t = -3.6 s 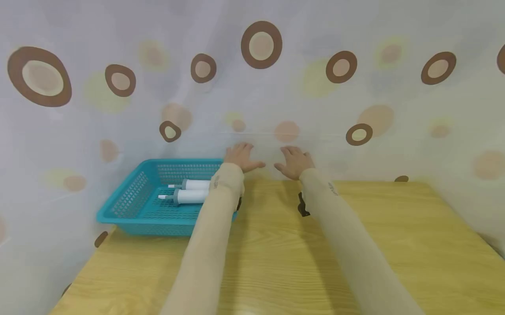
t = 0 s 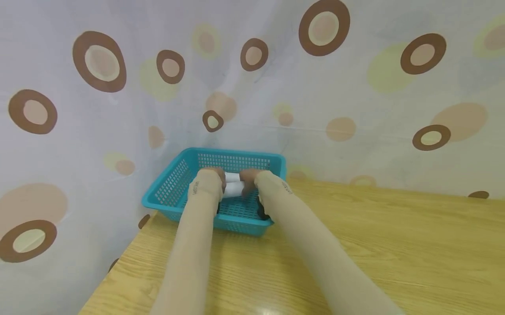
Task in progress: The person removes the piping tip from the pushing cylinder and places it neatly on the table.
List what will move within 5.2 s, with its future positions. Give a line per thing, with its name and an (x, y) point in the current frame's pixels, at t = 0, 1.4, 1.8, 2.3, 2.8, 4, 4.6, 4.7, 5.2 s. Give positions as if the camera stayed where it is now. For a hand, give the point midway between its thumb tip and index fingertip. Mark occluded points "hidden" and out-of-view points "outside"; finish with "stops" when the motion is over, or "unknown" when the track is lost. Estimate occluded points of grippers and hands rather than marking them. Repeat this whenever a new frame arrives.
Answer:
white piping cylinder: (230, 189) (302, 161) (333, 155) (347, 164) (354, 167) (356, 169) stops
gray-blue piping tip: hidden hidden (369, 151) (385, 162) (392, 165) (397, 170) (393, 171) (393, 171) (397, 167)
gray-blue screw ring: hidden (323, 161) (354, 153) (367, 163) (375, 165) (378, 169) stops
left hand: (228, 186) (295, 163) (319, 161) (331, 169) (336, 170) (338, 173) (332, 174) stops
right hand: (247, 187) (324, 161) (353, 151) (368, 159) (376, 161) (384, 166) stops

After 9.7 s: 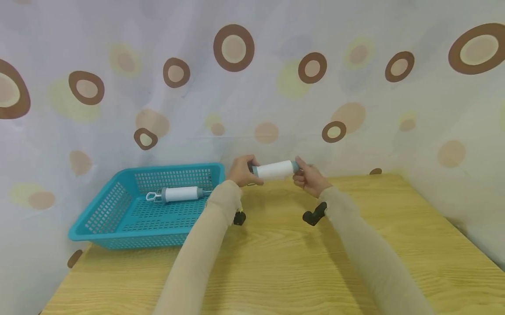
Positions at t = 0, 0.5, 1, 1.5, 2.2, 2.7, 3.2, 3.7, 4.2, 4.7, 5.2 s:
white piping cylinder: (275, 170) (274, 169) (275, 168) (276, 167) (276, 183) (278, 192) stops
left hand: (267, 175) (265, 177) (266, 175) (268, 173) (269, 185) (269, 194) (270, 196) (283, 172) (297, 168) stops

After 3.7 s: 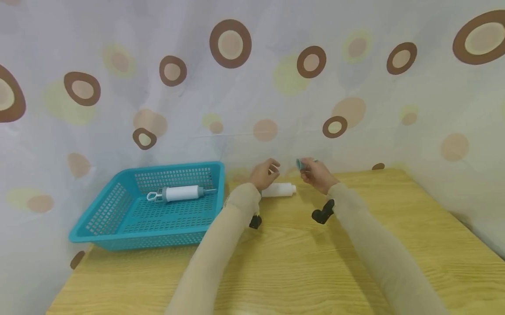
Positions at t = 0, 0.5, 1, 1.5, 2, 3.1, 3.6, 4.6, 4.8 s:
gray-blue piping tip: hidden (307, 163) (303, 165) (299, 166) (294, 167) (301, 171) (306, 179) (311, 193) (310, 192)
gray-blue screw ring: (300, 164) (294, 167) (293, 168) (296, 168) (298, 168) (312, 168) (326, 172) (324, 190) (323, 193)
left hand: (284, 170) (298, 166) (296, 167) (298, 167) (300, 168) (302, 173) (306, 181) (309, 189) (308, 188)
right hand: (304, 162) (300, 166) (298, 165) (299, 165) (301, 167) (315, 165) (327, 171) unknown

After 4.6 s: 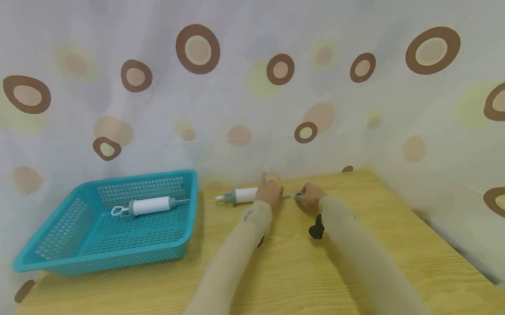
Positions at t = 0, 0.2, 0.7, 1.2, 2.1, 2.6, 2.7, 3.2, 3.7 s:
left hand: (284, 194) (283, 192) (283, 190) (276, 185) (253, 170) (226, 162) (220, 162) (194, 169) (181, 176)

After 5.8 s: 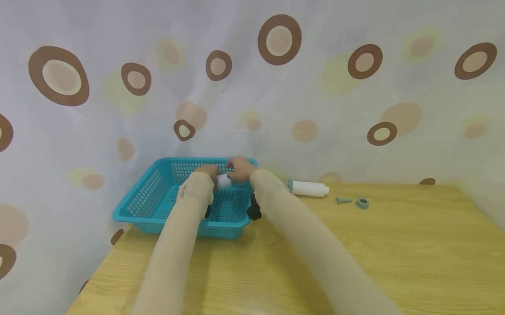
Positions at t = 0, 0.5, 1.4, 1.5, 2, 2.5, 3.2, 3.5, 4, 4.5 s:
white piping cylinder: (220, 181) (221, 176) (236, 172) (238, 170) (257, 169) (282, 170) (302, 161) (311, 163) (327, 164) (332, 168)
left hand: (225, 183) (227, 177) (235, 174) (236, 174) (250, 173) (274, 173) (294, 168) (301, 170) (312, 168) (316, 172)
right hand: (234, 169) (231, 173) (253, 165) (256, 165) (274, 166) (302, 167) (325, 154) (332, 157) (345, 160) (357, 162)

